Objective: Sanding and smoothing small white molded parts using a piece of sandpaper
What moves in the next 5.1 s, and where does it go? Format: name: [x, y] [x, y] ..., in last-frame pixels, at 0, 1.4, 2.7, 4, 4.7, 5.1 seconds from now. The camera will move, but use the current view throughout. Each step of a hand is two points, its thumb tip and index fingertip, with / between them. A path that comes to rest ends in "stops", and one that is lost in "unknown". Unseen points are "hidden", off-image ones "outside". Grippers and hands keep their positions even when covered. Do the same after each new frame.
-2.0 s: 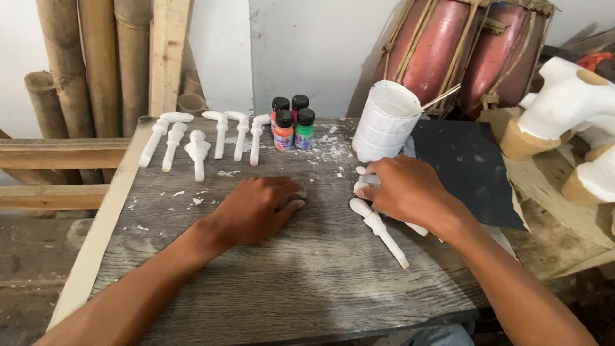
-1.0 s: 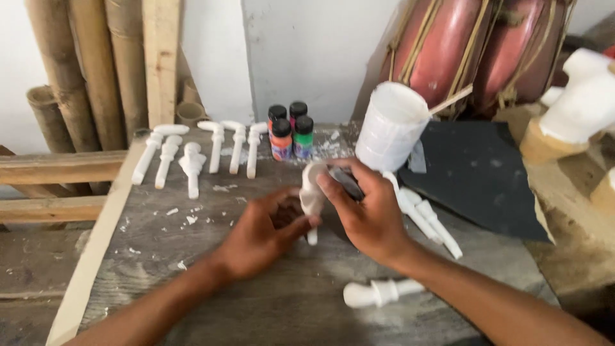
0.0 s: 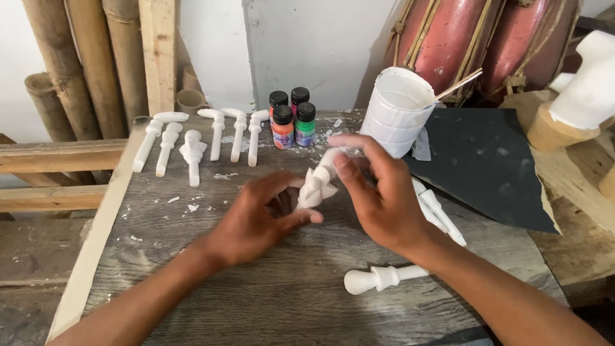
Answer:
white molded part with curved tip and flared collar: [316, 185] [316, 191] [314, 195] [312, 195] [315, 199] [309, 196]
small folded gray sandpaper piece: [352, 157] [366, 171] [364, 147] [336, 163] [333, 160] [338, 168]
left hand: [320, 218]/[312, 193] [315, 218]/[314, 189] [311, 201]/[329, 183] [316, 203]/[326, 186] [314, 208]/[327, 187] [309, 200]/[324, 196]
right hand: [341, 162]/[329, 145] [349, 155]/[333, 175] [368, 153]/[348, 147] [322, 173]/[320, 161] [339, 162]/[326, 157] [316, 166]/[310, 166]

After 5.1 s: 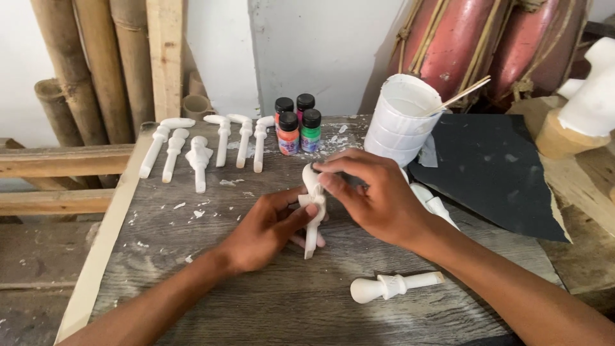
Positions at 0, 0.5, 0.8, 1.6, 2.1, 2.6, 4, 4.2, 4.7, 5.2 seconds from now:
white molded part with curved tip and flared collar: [313, 203] [323, 206] [313, 206] [309, 211] [311, 216] [311, 217] [307, 211] [311, 212] [317, 212] [317, 208]
small folded gray sandpaper piece: [344, 176] [361, 182] [351, 190] [345, 196] [345, 199] [345, 203] [343, 204] [347, 199] [349, 189] [344, 184]
left hand: [313, 207]/[328, 202] [321, 217]/[325, 233] [313, 212]/[320, 220] [318, 219]/[319, 218] [322, 224]/[317, 211] [319, 225]/[317, 206] [311, 224]/[314, 207] [307, 222]/[311, 228] [312, 214]/[317, 229] [310, 209]/[312, 225]
right hand: [321, 174]/[315, 174] [338, 182]/[337, 182] [329, 191]/[329, 188] [328, 196]/[336, 203] [330, 199]/[339, 205] [327, 209]/[330, 204] [329, 211]/[318, 196] [336, 203]/[341, 219] [337, 194]/[336, 216] [333, 186]/[346, 210]

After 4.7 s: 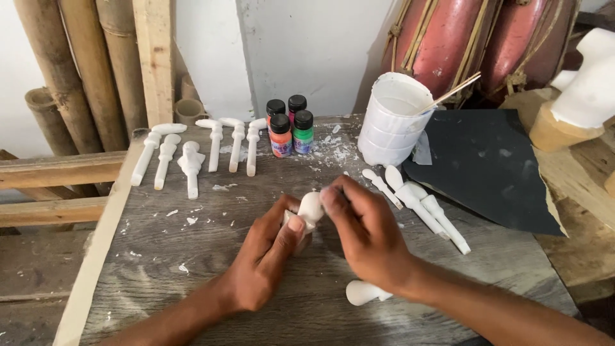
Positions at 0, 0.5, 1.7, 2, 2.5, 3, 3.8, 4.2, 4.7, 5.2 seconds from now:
white molded part with curved tip and flared collar: [305, 215] [305, 212] [303, 204] [300, 206] [303, 205] [309, 221] [299, 223] [300, 224] [294, 220] [292, 223]
small folded gray sandpaper piece: [336, 191] [332, 186] [334, 181] [327, 187] [336, 178] [338, 190] [329, 201] [332, 188] [326, 202] [322, 198]
left hand: [299, 218]/[306, 232] [297, 213]/[301, 228] [300, 205]/[307, 219] [298, 211]/[305, 217] [297, 209]/[306, 217] [298, 220]/[307, 231] [291, 207]/[300, 239] [292, 207]/[308, 235] [286, 197]/[282, 253] [285, 199]/[302, 239]
right hand: [324, 197]/[325, 219] [320, 189]/[335, 212] [323, 178]/[323, 205] [318, 187]/[327, 211] [324, 177]/[317, 204] [325, 189]/[331, 215] [313, 206]/[299, 202] [322, 190]/[304, 202] [310, 212]/[296, 193] [315, 202]/[302, 187]

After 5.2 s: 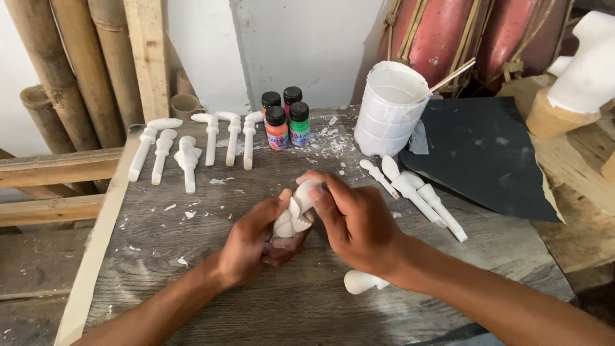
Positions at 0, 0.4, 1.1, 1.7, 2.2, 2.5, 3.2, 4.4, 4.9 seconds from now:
white molded part with curved tip and flared collar: [294, 215] [296, 213] [303, 217] [297, 213] [303, 215] [307, 216] [302, 217] [290, 206] [286, 214]
small folded gray sandpaper piece: [324, 190] [324, 193] [325, 191] [327, 190] [333, 191] [333, 193] [333, 197] [342, 167] [343, 185]
left hand: [287, 191]/[304, 231] [289, 189]/[289, 241] [297, 199]/[309, 229] [290, 189]/[290, 238] [292, 195]/[296, 240] [301, 204]/[307, 226] [291, 191]/[287, 251] [280, 206]/[290, 222] [291, 219]/[292, 220]
right hand: [317, 194]/[304, 179] [315, 198]/[302, 181] [322, 184]/[303, 199] [316, 196]/[297, 182] [322, 198]/[300, 186] [329, 191]/[303, 193] [320, 203]/[300, 185] [341, 170]/[339, 192] [333, 193]/[321, 195]

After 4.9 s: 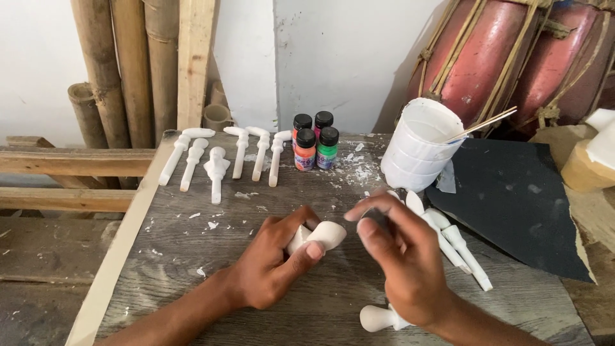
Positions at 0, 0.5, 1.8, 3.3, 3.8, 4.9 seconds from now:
white molded part with curved tip and flared collar: [314, 238] [317, 239] [319, 237] [323, 240] [321, 239] [328, 243]
left hand: [321, 245]/[317, 244] [331, 252]/[320, 244] [335, 250]/[320, 233] [338, 251]/[323, 235] [342, 253]/[317, 231] [345, 255]/[320, 240]
right hand: [365, 224]/[350, 223] [347, 227]/[353, 253] [341, 231]/[338, 235] [351, 219]/[365, 248] [344, 221]/[361, 243] [341, 232]/[345, 239]

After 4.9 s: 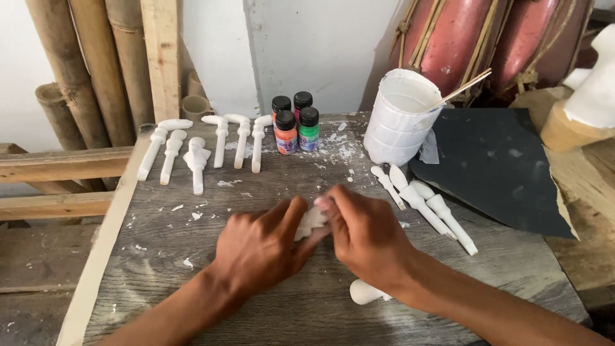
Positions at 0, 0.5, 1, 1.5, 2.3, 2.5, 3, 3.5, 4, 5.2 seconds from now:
white molded part with curved tip and flared collar: [310, 221] [311, 222] [311, 223] [307, 224] [313, 222] [311, 223] [304, 214] [302, 218] [305, 207] [309, 210]
small folded gray sandpaper piece: hidden hidden hidden hidden hidden hidden [350, 191] [350, 197] [325, 197] [330, 193]
left hand: [327, 231]/[302, 220] [330, 230]/[296, 225] [329, 231]/[294, 226] [322, 229]/[294, 221] [330, 230]/[294, 226] [327, 231]/[296, 224] [318, 222]/[297, 208] [315, 212]/[300, 218] [312, 220]/[306, 198] [315, 224]/[308, 200]
right hand: [322, 208]/[326, 215] [325, 196]/[346, 219] [323, 199]/[333, 224] [314, 211]/[322, 217] [328, 192]/[326, 211] [321, 206]/[327, 219] [345, 160]/[329, 195] [348, 160]/[319, 207] [319, 204]/[308, 189] [318, 201]/[308, 193]

